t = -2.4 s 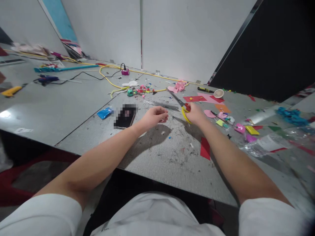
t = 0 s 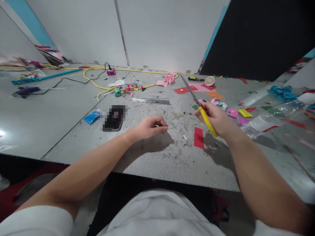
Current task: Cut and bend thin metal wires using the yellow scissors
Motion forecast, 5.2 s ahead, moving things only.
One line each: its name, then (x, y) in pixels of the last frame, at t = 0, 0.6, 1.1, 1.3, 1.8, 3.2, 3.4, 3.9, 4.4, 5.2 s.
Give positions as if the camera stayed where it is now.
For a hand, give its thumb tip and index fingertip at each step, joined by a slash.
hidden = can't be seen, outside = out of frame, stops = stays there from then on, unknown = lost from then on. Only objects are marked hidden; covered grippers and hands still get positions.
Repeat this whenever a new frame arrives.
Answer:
yellow and red scissors: (200, 108) (195, 122) (192, 127) (192, 127) (189, 128) (193, 130) (193, 132) (199, 130) (197, 130) (202, 131)
short thin metal wire: (166, 127) (163, 119) (161, 121) (163, 121) (164, 119) (165, 122) (166, 121) (168, 123) (169, 123) (166, 119)
left hand: (169, 130)/(165, 129) (165, 125)/(168, 117) (164, 127)/(170, 115) (165, 126)/(171, 117) (164, 126)/(169, 121) (168, 127)/(167, 127) (168, 127)/(169, 126) (169, 128)/(173, 125) (168, 127)/(169, 130) (166, 123)/(169, 117)
right hand: (192, 114)/(196, 113) (193, 130)/(200, 126) (194, 135)/(201, 135) (192, 136)/(198, 137) (194, 137)/(201, 137) (197, 137)/(202, 137) (196, 139)/(201, 140) (200, 138)/(206, 138) (201, 136)/(206, 135) (205, 136)/(213, 140)

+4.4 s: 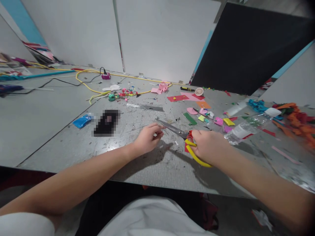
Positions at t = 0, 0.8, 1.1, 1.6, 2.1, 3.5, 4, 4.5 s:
yellow and red scissors: (186, 137) (192, 138) (192, 143) stops
short thin metal wire: (162, 130) (159, 126) (156, 123) (155, 129) (152, 131) (148, 126) (149, 127) (151, 129)
left hand: (162, 134)/(162, 137) (159, 129)/(162, 124) (158, 126)/(159, 120) (156, 124)/(158, 118) (155, 124)/(156, 118) (152, 120)/(151, 116) stops
right hand: (192, 143)/(196, 141) (195, 143)/(202, 146) (176, 126)/(179, 127) (164, 124)/(165, 120) (165, 124)/(166, 123) (151, 137)/(151, 129) (151, 136)/(150, 129) (151, 137)/(149, 135)

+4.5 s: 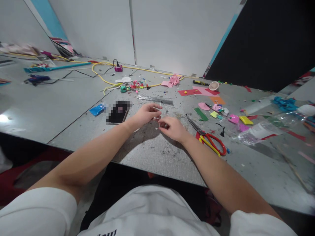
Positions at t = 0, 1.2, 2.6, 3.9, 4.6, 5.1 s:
yellow and red scissors: (202, 134) (202, 134) (202, 134) (213, 121) (185, 138) (187, 141)
short thin metal wire: (159, 121) (161, 111) (160, 110) (165, 117) stops
left hand: (161, 113)/(161, 109) (162, 114)/(163, 110) (163, 112)/(162, 109) (164, 119)/(168, 117) stops
right hand: (159, 128)/(157, 126) (160, 129)/(158, 129) (159, 131)/(157, 130) (202, 131)/(211, 124) (179, 148)/(178, 136) (180, 148)/(180, 139)

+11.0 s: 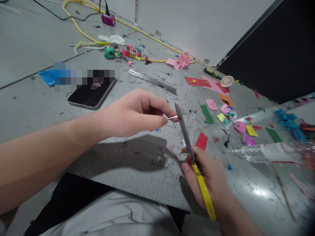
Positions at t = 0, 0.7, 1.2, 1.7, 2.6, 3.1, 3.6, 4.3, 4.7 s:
yellow and red scissors: (194, 162) (194, 162) (194, 162) (196, 166) (198, 158) (198, 138) (188, 117) (180, 120) (178, 122)
short thin metal wire: (172, 118) (172, 118) (172, 119) (174, 121) (172, 123) (171, 110) (162, 89) (161, 91) (161, 91)
left hand: (165, 124)/(175, 124) (165, 123)/(175, 124) (165, 124)/(175, 124) (165, 125)/(177, 127) (167, 127)/(180, 130) (166, 114)/(174, 118) (159, 91)/(167, 93) (158, 92)/(165, 94) (158, 93)/(164, 94)
right hand: (184, 165)/(181, 156) (184, 164)/(181, 159) (184, 163)/(181, 158) (184, 163)/(182, 165) (186, 154)/(195, 147) (192, 137)/(202, 137) (180, 119)/(190, 121) (176, 122)/(181, 124) (169, 120)/(180, 128)

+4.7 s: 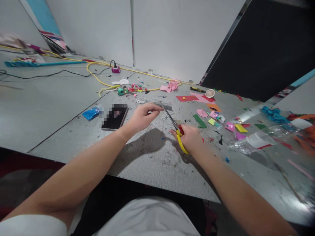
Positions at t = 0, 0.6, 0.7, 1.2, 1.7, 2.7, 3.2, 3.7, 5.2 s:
yellow and red scissors: (178, 129) (184, 124) (185, 123) (184, 125) (186, 125) (184, 125) (194, 120) (191, 120) (188, 120)
short thin metal wire: (161, 111) (160, 109) (161, 110) (171, 128) (172, 128) (173, 128) (168, 120) hidden hidden
left hand: (159, 112)/(163, 112) (161, 111)/(162, 109) (161, 112)/(162, 110) (173, 129)/(172, 129) (173, 131)/(172, 132) (174, 130)/(172, 131) (168, 122)/(167, 123) (154, 107)/(156, 106) (153, 99)/(154, 100)
right hand: (171, 129)/(180, 134) (176, 125)/(182, 126) (177, 124)/(183, 126) (172, 129)/(177, 127) (173, 128)/(179, 126) (173, 128)/(178, 124) (182, 125)/(186, 124) stops

